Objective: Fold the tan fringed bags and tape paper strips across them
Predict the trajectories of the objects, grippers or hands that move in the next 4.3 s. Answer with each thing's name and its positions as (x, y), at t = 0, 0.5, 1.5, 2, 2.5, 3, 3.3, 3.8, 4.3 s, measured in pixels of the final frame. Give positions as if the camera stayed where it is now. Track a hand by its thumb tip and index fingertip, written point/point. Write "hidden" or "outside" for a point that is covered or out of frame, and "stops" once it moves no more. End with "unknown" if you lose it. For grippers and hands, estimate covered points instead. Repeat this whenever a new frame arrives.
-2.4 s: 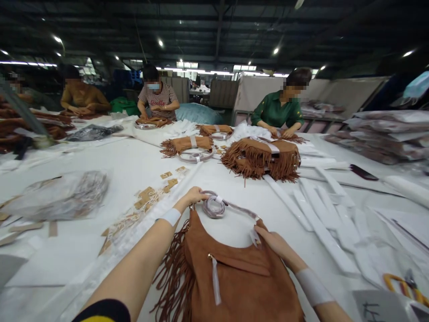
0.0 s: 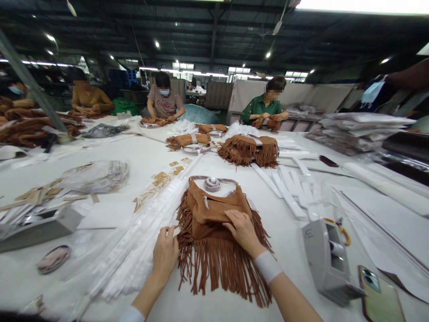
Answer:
tan fringed bag: (216, 217) (221, 216) (222, 215) (221, 214) (221, 216) (223, 215) stops
left hand: (175, 236)/(178, 228) (214, 252)/(224, 246) (219, 250)/(211, 248) (211, 252)/(213, 253) (193, 262)/(203, 260) (187, 278)/(200, 270) (221, 262)/(232, 253) (208, 258)/(219, 249) (209, 255)/(221, 245)
right hand: (227, 221)/(225, 213) (239, 261)/(226, 251) (230, 252)/(232, 253) (224, 256)/(217, 247) (243, 259)/(237, 254) (260, 280)/(248, 269) (244, 272)/(233, 264) (240, 268)/(231, 259) (230, 253)/(224, 253)

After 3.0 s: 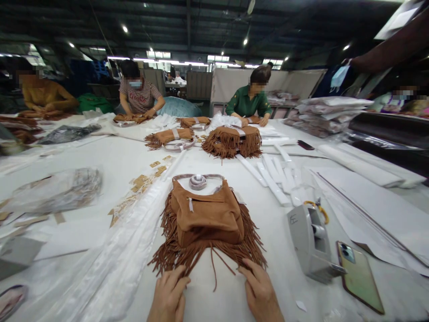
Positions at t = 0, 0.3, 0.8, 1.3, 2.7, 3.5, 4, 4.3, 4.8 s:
tan fringed bag: (207, 217) (211, 218) (211, 217) (208, 215) (195, 213) (195, 213) (195, 213) (195, 213) (202, 222)
white paper strip: hidden hidden hidden hidden (117, 254) (128, 233) (178, 234) (218, 273) (213, 270)
left hand: (176, 291)/(189, 278) (210, 266)/(220, 254) (197, 263)/(208, 252) (198, 260)/(209, 247) (135, 212)/(129, 210) (111, 191)/(122, 192) (166, 211)/(176, 213) (213, 257)/(214, 261) (195, 261)/(186, 241)
right hand: (251, 277)/(238, 268) (234, 273)/(222, 266) (230, 269)/(220, 261) (220, 253)/(214, 254) unknown

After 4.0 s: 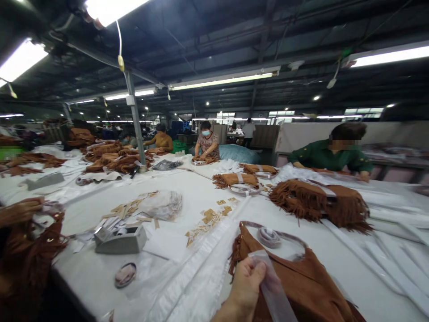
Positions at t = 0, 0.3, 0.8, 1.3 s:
tan fringed bag: (295, 286) (295, 286) (298, 297) (293, 294)
white paper strip: (276, 293) outside outside outside
left hand: (266, 260)/(268, 267) outside outside/(263, 316) outside/(262, 315)

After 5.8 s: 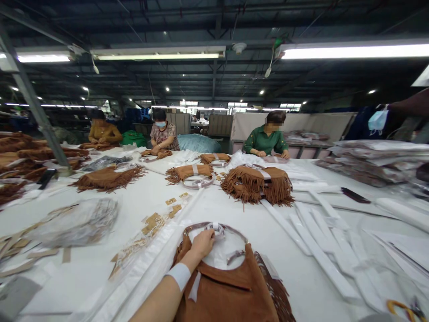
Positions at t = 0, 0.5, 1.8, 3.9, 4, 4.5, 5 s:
tan fringed bag: (223, 298) outside outside (217, 304) (218, 310) outside outside
white paper strip: (217, 231) outside outside stops
left hand: (213, 240)/(215, 237) outside outside unknown

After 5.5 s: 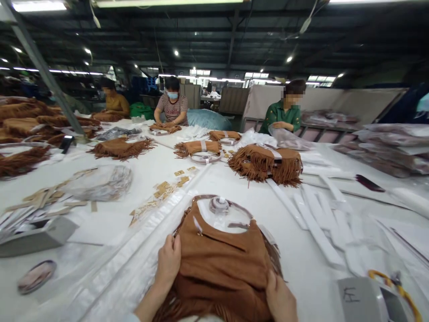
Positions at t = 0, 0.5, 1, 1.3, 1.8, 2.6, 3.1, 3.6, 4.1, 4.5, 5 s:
tan fringed bag: (221, 267) (218, 267) (219, 269) (219, 264) (220, 269) (228, 270) (221, 267) (222, 272) stops
left hand: (177, 238)/(176, 247) (183, 241)/(178, 251) (212, 298)/(206, 264) outside/(240, 293) (252, 315)/(251, 316) (246, 315)/(242, 298) (223, 283)/(219, 284) (225, 272)/(214, 282) (205, 300)/(207, 272) (197, 280)/(197, 285) (197, 264)/(195, 275)
right hand: (270, 272)/(266, 278) (266, 271)/(267, 282) (258, 291)/(257, 282) (272, 296)/(266, 296) (275, 305)/(270, 302) (271, 308)/(271, 293) (243, 288)/(243, 299) (220, 293)/(224, 291) (225, 286)/(227, 289) (218, 286)/(220, 294) (214, 291)/(217, 287)

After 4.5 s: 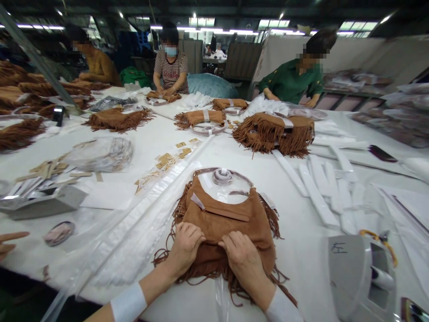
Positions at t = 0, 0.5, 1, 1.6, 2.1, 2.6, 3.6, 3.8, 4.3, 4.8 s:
tan fringed bag: (227, 232) (225, 232) (227, 235) (226, 235) (226, 237) (226, 236) (227, 235) (227, 237) (222, 240) (226, 237)
left hand: (203, 235)/(203, 240) (203, 224)/(201, 232) (212, 234)/(209, 234) (213, 232)/(214, 235) (203, 234)/(209, 237) (203, 236)/(213, 235) (206, 235)/(216, 226) (205, 234)/(217, 224) (207, 245)/(217, 224) (208, 245)/(219, 222)
right hand: (222, 240)/(224, 246) (219, 244)/(222, 241) (209, 259)/(219, 244) (213, 246)/(217, 253) (204, 265)/(210, 241) (195, 266)/(203, 247) (200, 272)/(200, 255) (203, 258)/(201, 251) (236, 278)/(232, 259) (245, 265)/(245, 260)

